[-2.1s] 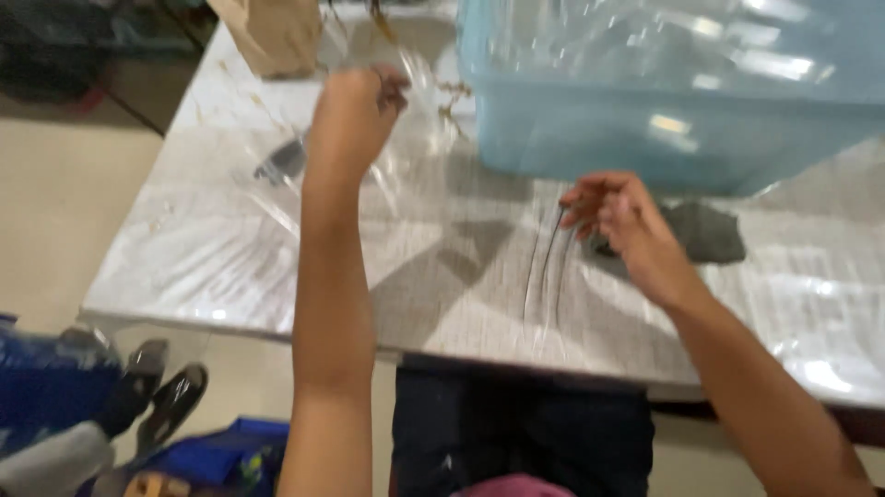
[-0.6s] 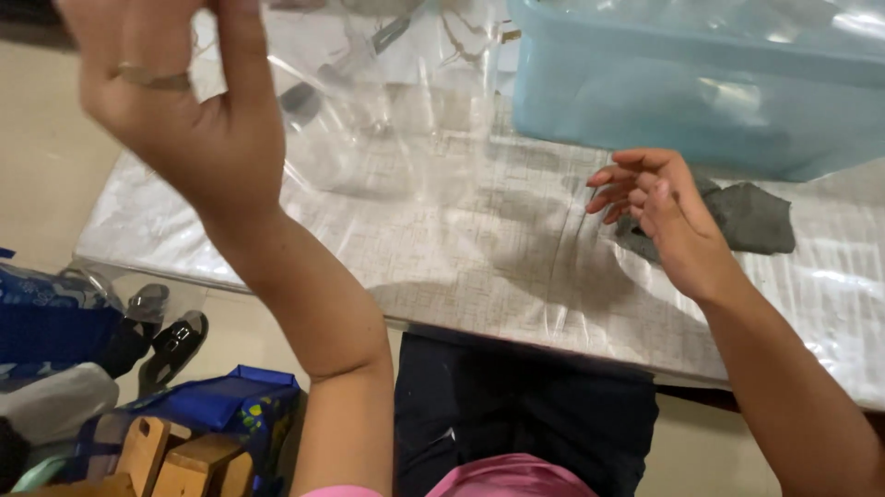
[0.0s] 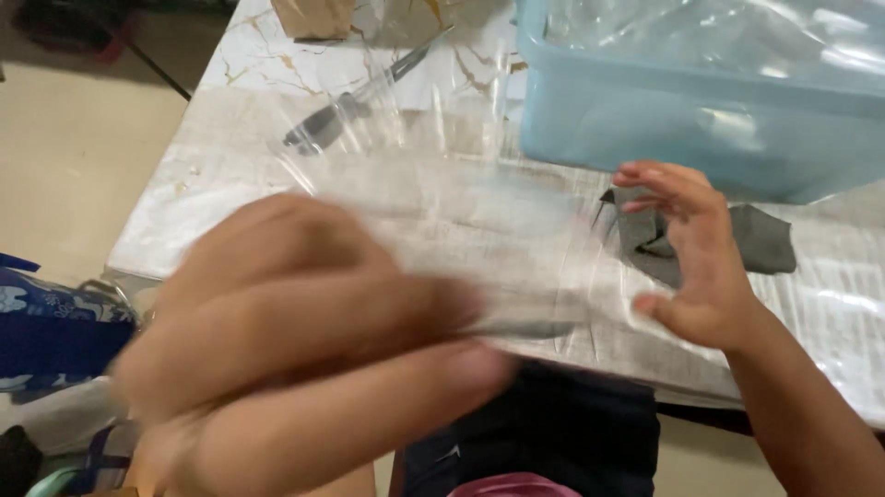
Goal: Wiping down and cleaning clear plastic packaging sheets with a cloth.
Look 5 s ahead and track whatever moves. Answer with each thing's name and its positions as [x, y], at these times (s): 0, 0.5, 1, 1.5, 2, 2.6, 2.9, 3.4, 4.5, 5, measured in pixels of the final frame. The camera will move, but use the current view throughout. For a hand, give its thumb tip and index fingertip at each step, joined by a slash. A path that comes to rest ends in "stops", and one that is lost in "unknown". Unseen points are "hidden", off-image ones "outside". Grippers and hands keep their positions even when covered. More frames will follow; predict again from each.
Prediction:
clear plastic sheet: [505, 255] [698, 153] [746, 149] [701, 155] [673, 178] [646, 191] [654, 186] [632, 205] [641, 191] [639, 176]
left hand: [456, 260]/[485, 222] [654, 154]/[656, 110] [650, 198]/[615, 72] [635, 188]/[623, 94] [605, 157]/[604, 90] [598, 155]/[599, 101] [591, 143]/[608, 116] [600, 158]/[617, 123] [627, 223]/[610, 119] [620, 208]/[610, 109]
right hand: [628, 277]/[650, 176] [687, 176]/[836, 106] [698, 163]/[795, 109] [729, 156]/[735, 146] [705, 174]/[759, 113] [650, 180]/[660, 165] [722, 156]/[789, 84] [664, 172]/[661, 152] [677, 176]/[691, 153] [732, 155]/[714, 119]

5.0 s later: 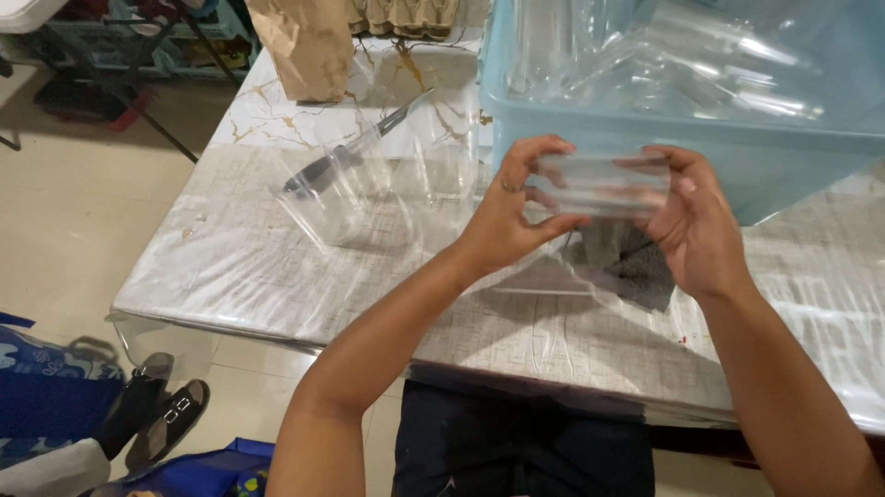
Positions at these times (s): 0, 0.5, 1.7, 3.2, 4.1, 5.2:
clear plastic sheet: [597, 200] [607, 191] [602, 197] [595, 198] [582, 186] [436, 144]
left hand: [583, 229]/[564, 146] [587, 238]/[564, 125] [585, 240]/[574, 149] [580, 226]/[576, 165] [568, 219]/[551, 138] [478, 202]/[460, 136]
right hand: [673, 179]/[655, 151] [635, 198]/[669, 134] [633, 197]/[637, 158] [627, 199]/[632, 158] [607, 223]/[629, 168] [596, 234]/[607, 177]

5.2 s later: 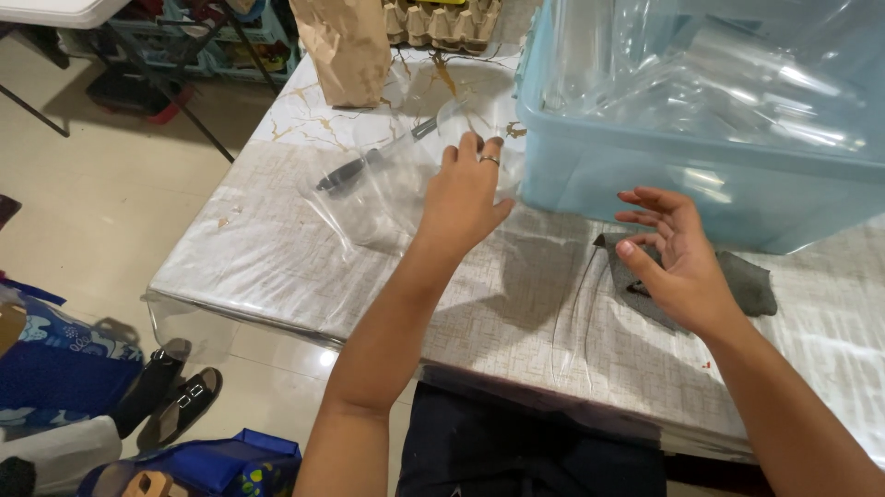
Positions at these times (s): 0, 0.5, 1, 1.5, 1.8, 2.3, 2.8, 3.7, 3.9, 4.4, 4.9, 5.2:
clear plastic sheet: hidden hidden hidden hidden hidden [729, 100] [803, 44] [629, 228] [616, 222] [623, 228] [634, 225] [633, 224]
left hand: [506, 208]/[495, 143] [483, 177]/[510, 140] [533, 170]/[548, 145] [545, 178]/[574, 126] [553, 182]/[577, 135] [552, 182]/[574, 139] [549, 181]/[568, 136] [654, 306]/[616, 161] [647, 280]/[608, 146] [636, 263]/[617, 155] [614, 215]/[583, 135] [613, 219]/[579, 149]
right hand: [623, 247]/[638, 192] [622, 245]/[633, 198] [616, 249]/[623, 203] [678, 200]/[687, 178] [733, 82]/[763, 37] [691, 141]/[741, 63] [759, 84]/[826, 27] [605, 273]/[667, 200] [600, 273]/[644, 204] [612, 282]/[688, 171] [678, 213]/[692, 196] [610, 250]/[648, 188]

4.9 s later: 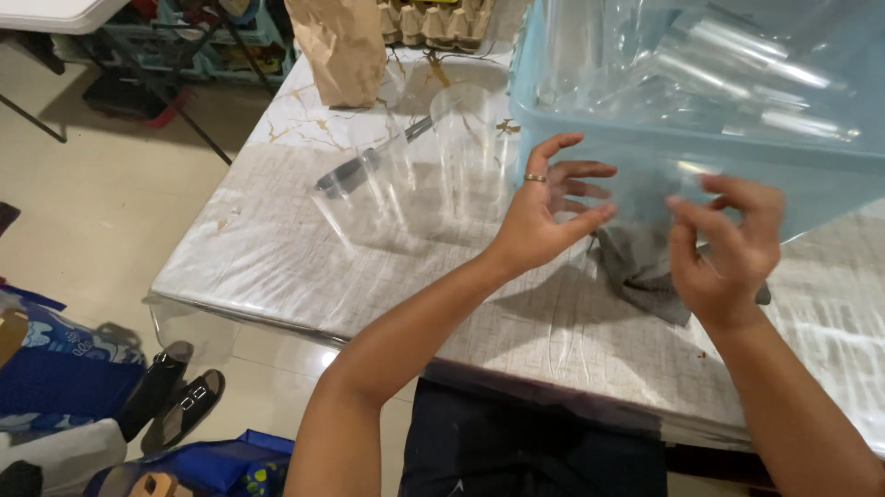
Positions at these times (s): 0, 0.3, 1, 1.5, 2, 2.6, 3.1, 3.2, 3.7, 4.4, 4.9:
clear plastic sheet: [629, 228] [629, 227] [638, 218] [629, 215] [603, 220] [596, 217] [602, 222] [596, 221] [610, 225] [597, 234] [616, 274]
left hand: [610, 218]/[578, 139] [609, 222]/[574, 153] [600, 206]/[588, 168] [565, 176]/[546, 157] [516, 157]/[528, 163] [505, 159]/[513, 160] [553, 190]/[542, 177] [548, 181]/[526, 164] [530, 164]/[521, 152] [513, 155]/[508, 137] [529, 155]/[534, 139]
right hand: [673, 215]/[686, 198] [606, 253]/[643, 190] [624, 244]/[685, 175] [638, 244]/[695, 181] [652, 233]/[670, 238] [666, 239]/[650, 197] [680, 236]/[656, 205] [678, 239]/[645, 223] [705, 220]/[695, 214] [722, 236]/[683, 249] [740, 210]/[652, 232]

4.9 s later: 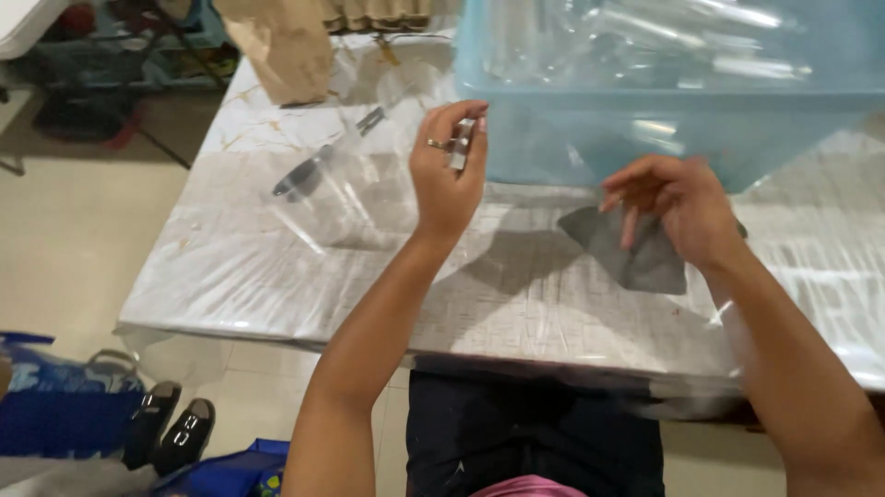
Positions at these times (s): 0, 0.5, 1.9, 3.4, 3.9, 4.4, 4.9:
clear plastic sheet: [581, 235] [566, 259] [585, 357] [578, 356] [578, 354] [603, 337] [608, 333]
dark gray cloth: [643, 246] [640, 229] [547, 257] [536, 274] [535, 258] [546, 227] [556, 230]
left hand: [478, 124]/[480, 107] [536, 174]/[539, 157] [558, 185]/[594, 199] [586, 224]/[591, 200] [581, 215]/[595, 188] [560, 198]/[583, 176] [569, 206]/[585, 180]
right hand: [694, 153]/[613, 187] [635, 193]/[632, 175] [575, 254]/[604, 236] [579, 254]/[569, 247] [584, 237]/[575, 220] [606, 206]/[594, 192] [609, 203]/[597, 193]

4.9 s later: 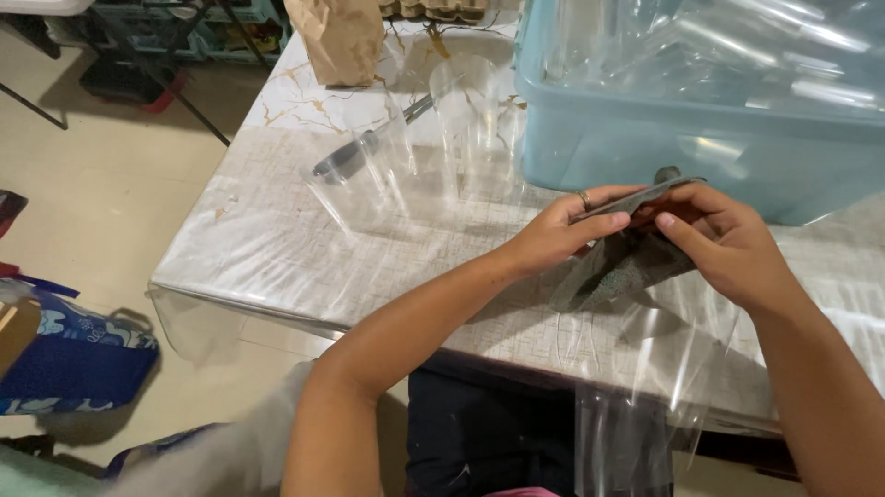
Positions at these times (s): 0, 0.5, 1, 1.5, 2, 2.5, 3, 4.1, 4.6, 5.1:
clear plastic sheet: [647, 352] [637, 365] [612, 347] [602, 340] [618, 348] stops
dark gray cloth: [636, 242] [618, 248] [611, 251] [607, 257] [628, 238] [602, 258] [602, 260] [617, 248] stops
left hand: [623, 217]/[641, 192] [586, 177]/[634, 193] [589, 186]/[641, 205] [599, 196]/[633, 229] [599, 195]/[622, 227] [600, 197]/[628, 227] stops
right hand: [664, 219]/[653, 207] [652, 229]/[637, 206] [634, 245]/[621, 213] [614, 267]/[603, 238] [637, 230]/[634, 201] [620, 255]/[611, 232] [620, 252]/[610, 235] [642, 231]/[634, 212] [639, 234]/[634, 214] [637, 237]/[631, 215]

